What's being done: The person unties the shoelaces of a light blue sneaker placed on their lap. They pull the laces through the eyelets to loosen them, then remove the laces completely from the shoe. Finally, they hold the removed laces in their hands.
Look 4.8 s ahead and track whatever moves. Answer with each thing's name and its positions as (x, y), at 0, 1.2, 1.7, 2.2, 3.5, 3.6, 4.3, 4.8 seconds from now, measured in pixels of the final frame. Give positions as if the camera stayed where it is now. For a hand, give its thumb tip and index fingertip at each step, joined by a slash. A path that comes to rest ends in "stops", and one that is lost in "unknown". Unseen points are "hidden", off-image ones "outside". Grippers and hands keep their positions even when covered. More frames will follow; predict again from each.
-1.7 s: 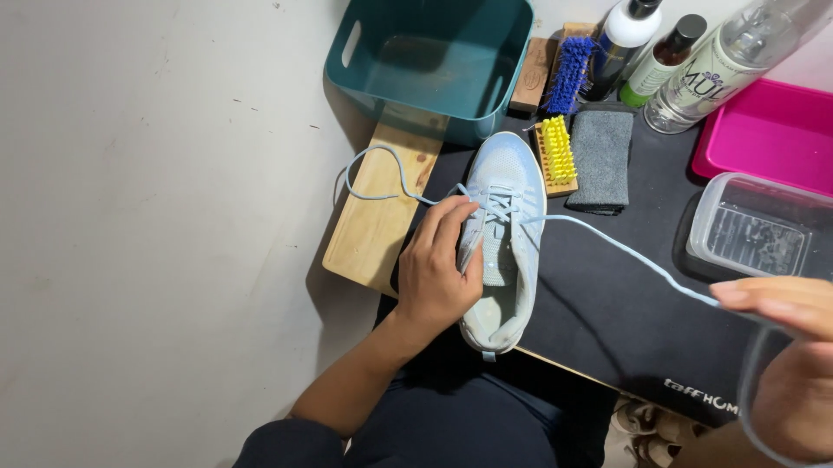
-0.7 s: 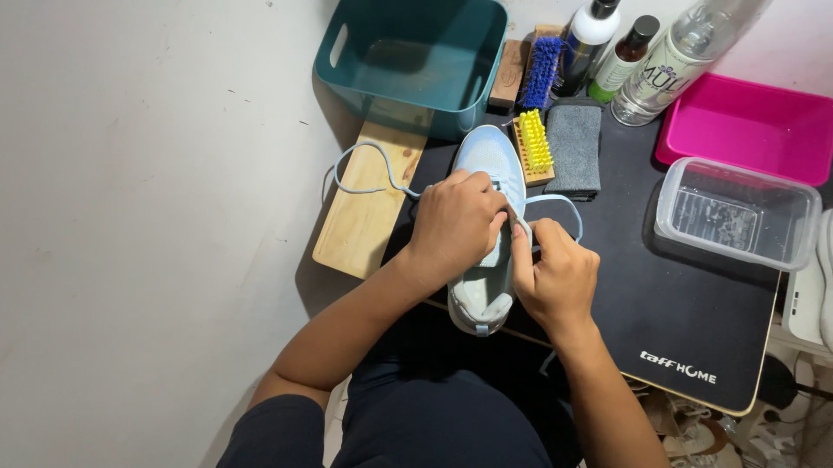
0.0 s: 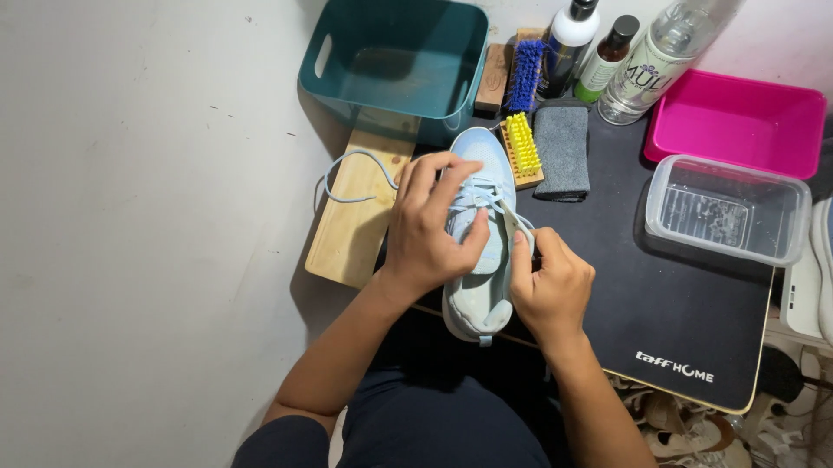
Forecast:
light blue shoelace: (476, 198) (441, 197) (475, 196) (422, 199) (418, 193) (418, 193) (416, 186) (428, 189)
left hand: (478, 209)/(476, 178) (419, 197)/(416, 174) (463, 201)/(462, 200) (341, 183)/(338, 180) (387, 181)/(360, 152) (423, 201)/(388, 159) (441, 223)/(442, 198) (445, 226)/(445, 202)
right hand: (524, 235)/(526, 253) (507, 236)/(515, 259) (512, 238)/(519, 257) (513, 232)/(509, 227) (500, 240)/(500, 199) (488, 235)/(486, 197) (473, 202)/(476, 209) (489, 185)/(497, 166)

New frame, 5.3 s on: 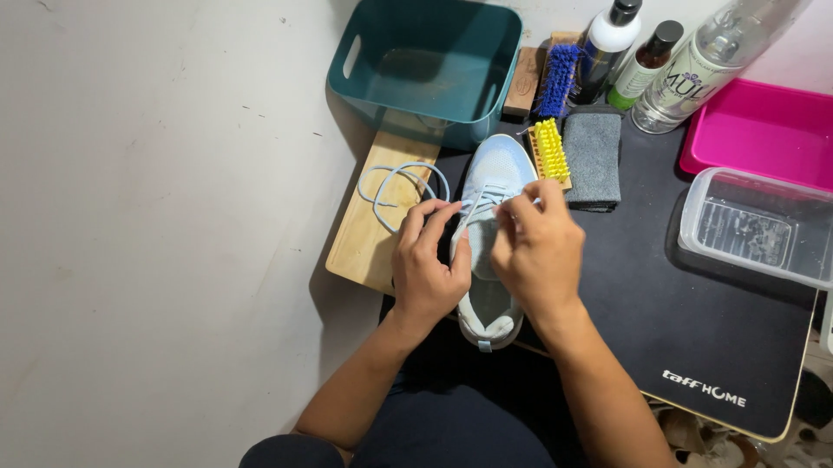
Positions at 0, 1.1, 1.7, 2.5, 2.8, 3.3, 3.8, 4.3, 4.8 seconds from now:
light blue shoelace: (449, 198) (508, 206) (478, 206) (494, 199) (519, 214) (512, 204) (490, 200) (509, 200) (471, 190)
left hand: (461, 233)/(461, 204) (460, 232)/(459, 206) (457, 230)/(451, 205) (454, 229)/(461, 210) (478, 232)/(474, 197) (511, 213)/(507, 215) (466, 183)/(462, 190) (502, 213)/(501, 205) (424, 167)/(417, 175)
right hand: (511, 203)/(510, 212) (613, 195)/(622, 208) (503, 216)/(506, 209) (562, 227)/(570, 243) (546, 268)/(579, 238) (538, 249)/(544, 267) (543, 248)/(548, 261) (527, 250)/(535, 264) (549, 252)/(555, 264)

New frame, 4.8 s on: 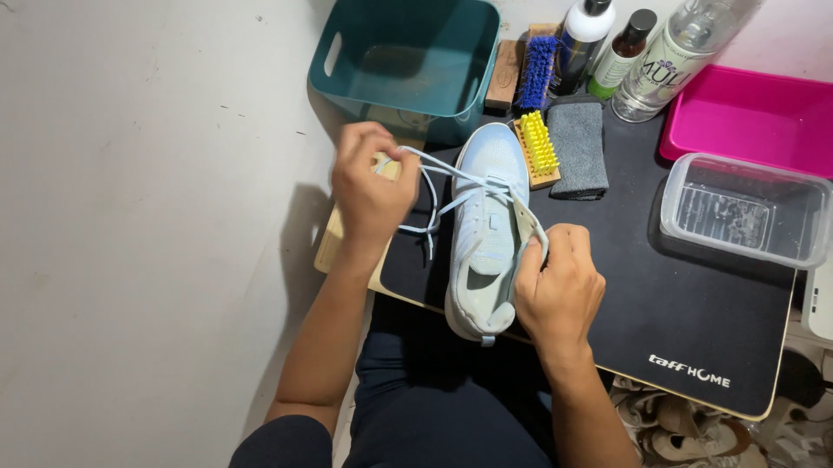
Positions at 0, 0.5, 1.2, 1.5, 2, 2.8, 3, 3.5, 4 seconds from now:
light blue shoelace: (453, 182) (486, 193) (448, 193) (435, 199) (406, 187) (444, 187) (441, 188) (438, 197) (406, 178)
left hand: (406, 162)/(399, 170) (477, 209)/(477, 190) (383, 166)/(380, 171) (367, 188)/(355, 171) (496, 207)/(493, 201) (459, 189)/(454, 197) (455, 187)/(451, 196) (399, 179)/(405, 187) (477, 238)/(461, 197)
right hand: (533, 242)/(540, 254) (511, 241)/(520, 258) (531, 242)/(536, 259) (521, 241)/(524, 257) (512, 242)/(512, 213) (517, 249)/(499, 200) (517, 248)/(497, 203) (522, 248)/(511, 202) (498, 233)/(477, 205)

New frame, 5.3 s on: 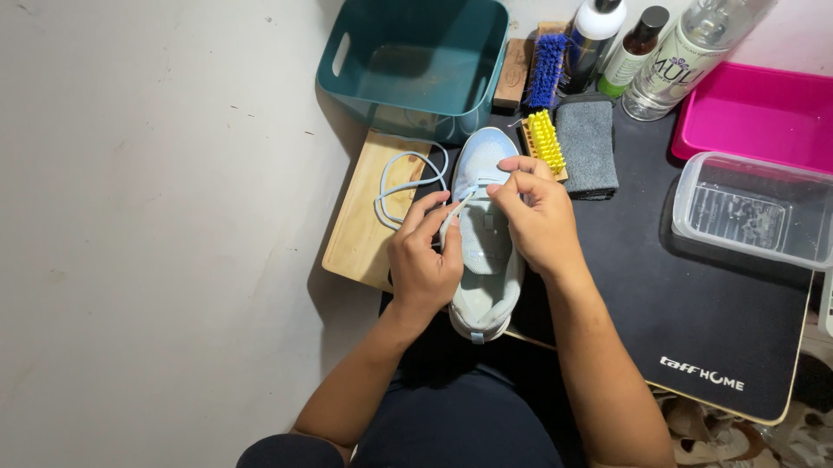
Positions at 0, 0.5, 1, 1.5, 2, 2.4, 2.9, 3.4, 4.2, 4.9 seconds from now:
light blue sneaker: (485, 234) (483, 233) (487, 237) (480, 236) (486, 230) (491, 232) (490, 234) (486, 230) (499, 237) (503, 236)
light blue shoelace: (429, 186) (426, 183) (460, 191) (429, 186) (481, 182) (435, 186) (442, 191) (552, 201) (515, 211) (511, 199)
left hand: (451, 219)/(457, 203) (451, 219)/(456, 203) (443, 218)/(450, 213) (442, 218)/(452, 217) (435, 218)/(438, 211) (448, 218)/(453, 218) (445, 217)/(452, 218) (435, 218)/(438, 223) (502, 184)/(503, 177) (492, 166)/(494, 170)
right hand: (493, 187)/(505, 211) (474, 198)/(481, 204) (535, 164)/(548, 179) (477, 198)/(481, 197) (586, 165)/(594, 161) (470, 200)/(471, 204) (483, 209)/(485, 212) (826, 240)/(781, 246) (509, 243)/(536, 225) (530, 254)/(529, 250)

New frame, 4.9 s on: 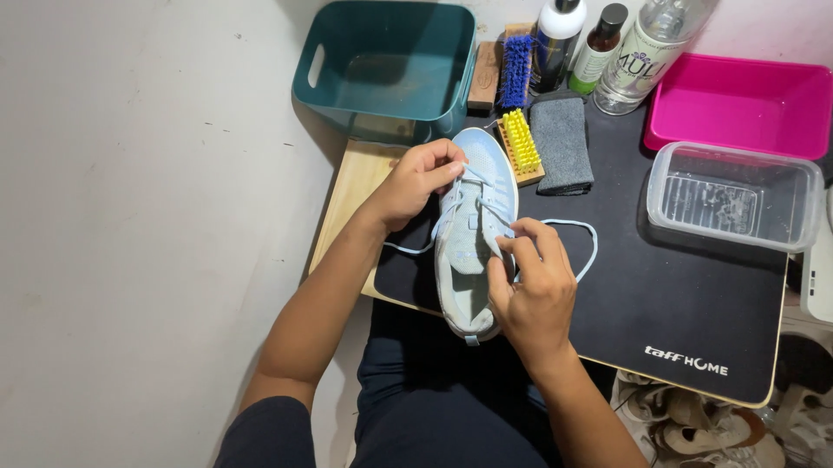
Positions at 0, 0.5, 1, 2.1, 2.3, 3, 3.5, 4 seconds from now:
light blue shoelace: (482, 198) (490, 193) (478, 168) (456, 191) (478, 179) (415, 189) (426, 173) (400, 185)
left hand: (463, 166)/(465, 170) (503, 176)/(479, 188) (510, 168)/(480, 179) (470, 113)/(447, 108) (513, 166)/(503, 143) (496, 177)/(487, 179) (410, 104)/(402, 85) (506, 190)/(486, 180)

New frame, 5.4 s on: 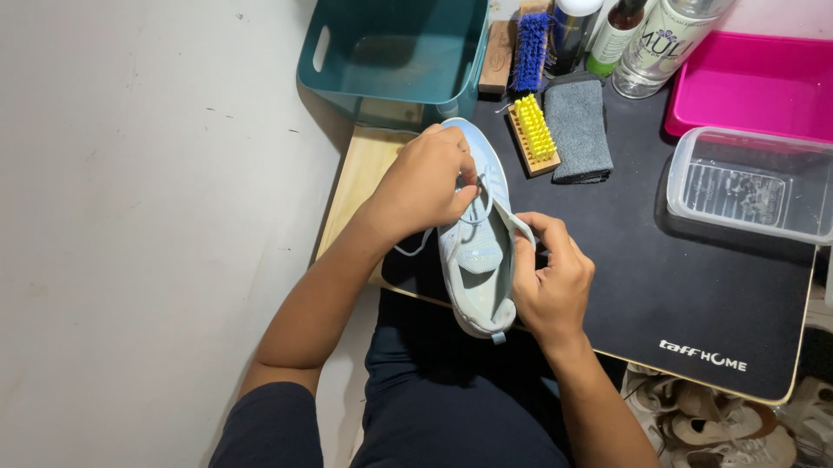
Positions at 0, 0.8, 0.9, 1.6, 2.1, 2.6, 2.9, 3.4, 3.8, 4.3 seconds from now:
light blue shoelace: (471, 211) (469, 213) (468, 215) (398, 196) (415, 224) (393, 157) (411, 139) (380, 146) (338, 147) (400, 141)
left hand: (471, 188)/(466, 185) (477, 176)/(486, 170) (481, 171)/(486, 170) (347, 133)/(354, 136) (439, 180)/(432, 184) (232, 100)/(258, 107) (449, 173)/(446, 136) (260, 109)/(284, 105) (252, 121)/(255, 109) (456, 173)/(455, 169)
right hand: (526, 233)/(519, 221) (520, 237)/(510, 226) (517, 237)/(507, 226) (516, 239)/(507, 227) (518, 243)/(509, 231) (537, 249)/(530, 232) (526, 252)/(518, 232) (527, 250)/(520, 237) (523, 247)/(513, 233) (517, 244)/(506, 230)

